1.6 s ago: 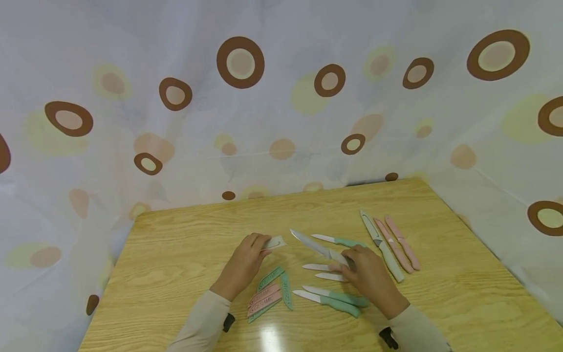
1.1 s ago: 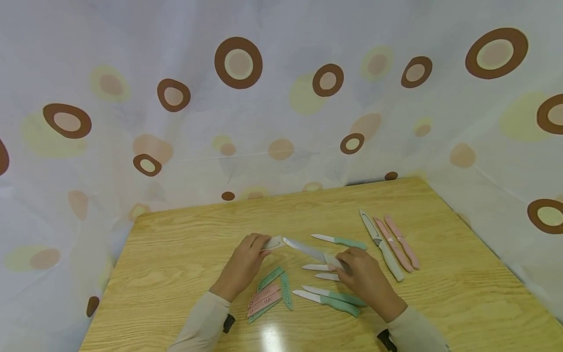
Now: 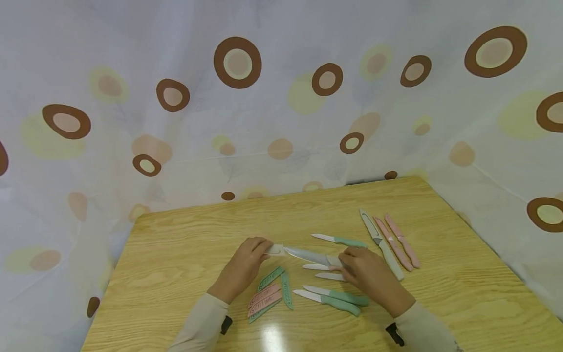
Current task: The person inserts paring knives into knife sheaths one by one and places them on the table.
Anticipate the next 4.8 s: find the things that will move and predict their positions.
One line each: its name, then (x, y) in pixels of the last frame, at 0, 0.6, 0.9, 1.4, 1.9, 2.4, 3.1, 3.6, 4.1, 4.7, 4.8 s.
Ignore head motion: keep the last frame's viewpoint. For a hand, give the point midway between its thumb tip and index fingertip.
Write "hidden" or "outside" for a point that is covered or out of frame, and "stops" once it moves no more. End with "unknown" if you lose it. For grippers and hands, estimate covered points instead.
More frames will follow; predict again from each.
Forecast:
cream-handled steel knife: (325, 259) (320, 265) (314, 266) (305, 265) (304, 262) (310, 269) (394, 226) (412, 248) (415, 249) (410, 239) (410, 239)
cream knife sheath: (268, 250) (274, 262) (276, 263) (283, 263) (283, 259) (289, 265) (381, 212) (397, 220) (412, 227) (400, 221) (400, 221)
left hand: (278, 248) (284, 258) (287, 260) (294, 262) (293, 258) (297, 260) (279, 264) (278, 265) (278, 266) (278, 270) (278, 271)
right hand: (344, 264) (340, 268) (333, 266) (323, 266) (321, 262) (326, 270) (401, 241) (416, 239) (413, 241) (410, 233) (410, 233)

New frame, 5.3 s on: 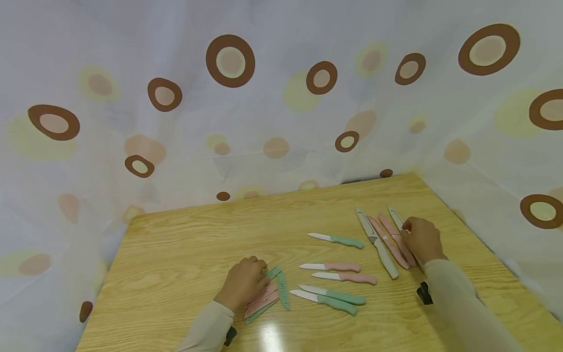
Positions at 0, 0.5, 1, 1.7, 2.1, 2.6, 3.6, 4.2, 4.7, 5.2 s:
green knife sheath: (271, 274) (272, 273) (272, 273) (270, 253) (270, 246) (270, 254) (273, 255) (278, 264) stops
green-handled paring knife: (323, 299) (323, 299) (323, 299) (323, 299) (324, 300) (323, 304) (331, 268) (324, 273) (325, 271) (319, 273)
left hand: (275, 271) (278, 272) (275, 272) (278, 251) (277, 246) (279, 252) (280, 255) (286, 262) stops
right hand: (404, 228) (371, 246) (354, 273) (345, 279) (336, 290) (333, 303) (341, 271) (334, 273) (336, 271) (330, 273)

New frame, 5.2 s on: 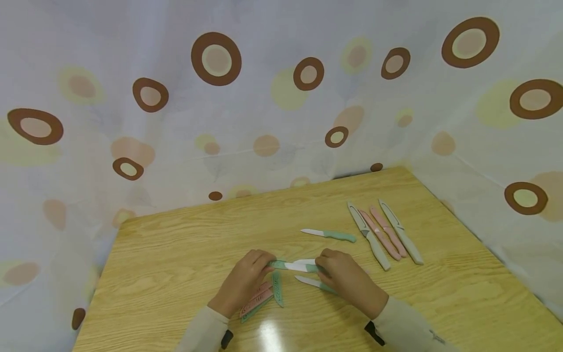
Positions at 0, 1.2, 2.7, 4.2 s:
green knife sheath: (274, 264) (307, 255) (399, 216) (399, 216)
green-handled paring knife: (312, 268) (327, 261) (411, 232) (410, 231)
left hand: (281, 262) (283, 258) (276, 271) (286, 282)
right hand: (323, 268) (342, 261) (414, 235) (377, 255)

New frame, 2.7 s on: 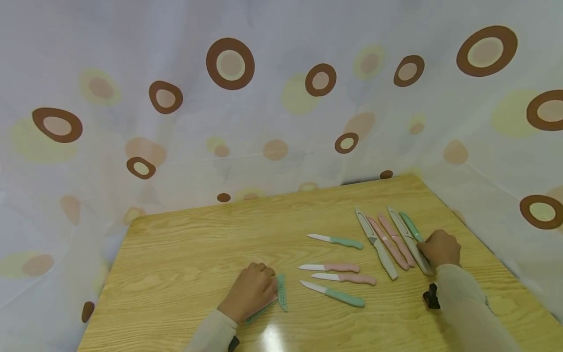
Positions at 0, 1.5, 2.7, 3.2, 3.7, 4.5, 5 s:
green knife sheath: (282, 291) (287, 288) (289, 251) (282, 251) (280, 252) (284, 253) (279, 250)
left hand: (282, 275) (291, 286) (294, 249) (288, 250) (287, 252) (289, 253) (285, 250)
right hand: (424, 245) (385, 263) (363, 256) (351, 240) (345, 242) (346, 240) (338, 231)

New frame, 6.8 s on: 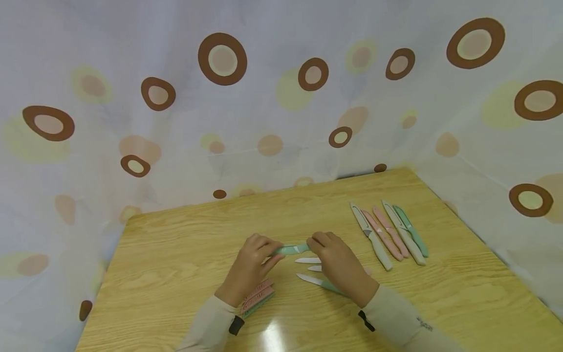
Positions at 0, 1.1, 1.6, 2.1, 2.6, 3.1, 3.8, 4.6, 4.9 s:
green knife sheath: (282, 250) (348, 214) (406, 204) (412, 215) stops
green-handled paring knife: (304, 247) (368, 225) (421, 222) (423, 231) stops
pink knife sheath: (259, 287) (259, 287) (259, 287) (259, 287) (260, 285) (261, 284) (260, 279) (260, 266) (265, 245)
left hand: (289, 250) (273, 266) (270, 279) (268, 280) (268, 280) (268, 277) (267, 278) (263, 263) (267, 246)
right hand: (320, 246) (378, 228) (425, 231) (428, 239) (425, 237) (427, 225) (402, 237) (381, 243) (372, 242)

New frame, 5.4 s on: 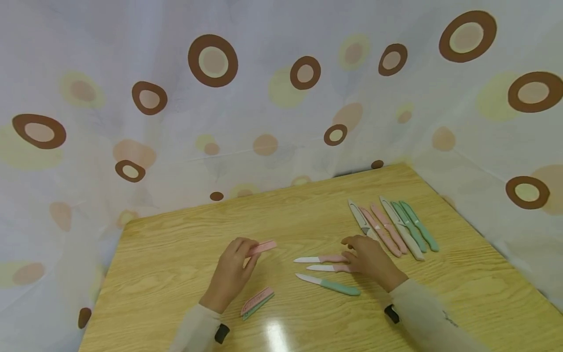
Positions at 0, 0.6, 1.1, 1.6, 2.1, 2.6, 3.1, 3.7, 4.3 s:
pink knife sheath: (262, 247) (265, 251) (265, 253) (268, 252) (268, 253) (267, 252) (267, 254) (272, 254) (280, 256)
pink-handled paring knife: (324, 258) (324, 259) (324, 258) (324, 257) (324, 258) (316, 245) (312, 248) (305, 251) (300, 255)
left hand: (267, 248) (269, 251) (270, 252) (272, 251) (271, 252) (270, 251) (271, 251) (276, 252) (283, 254)
right hand: (347, 247) (333, 254) (334, 256) (333, 258) (334, 258) (327, 243) (325, 245) (319, 249) (313, 252)

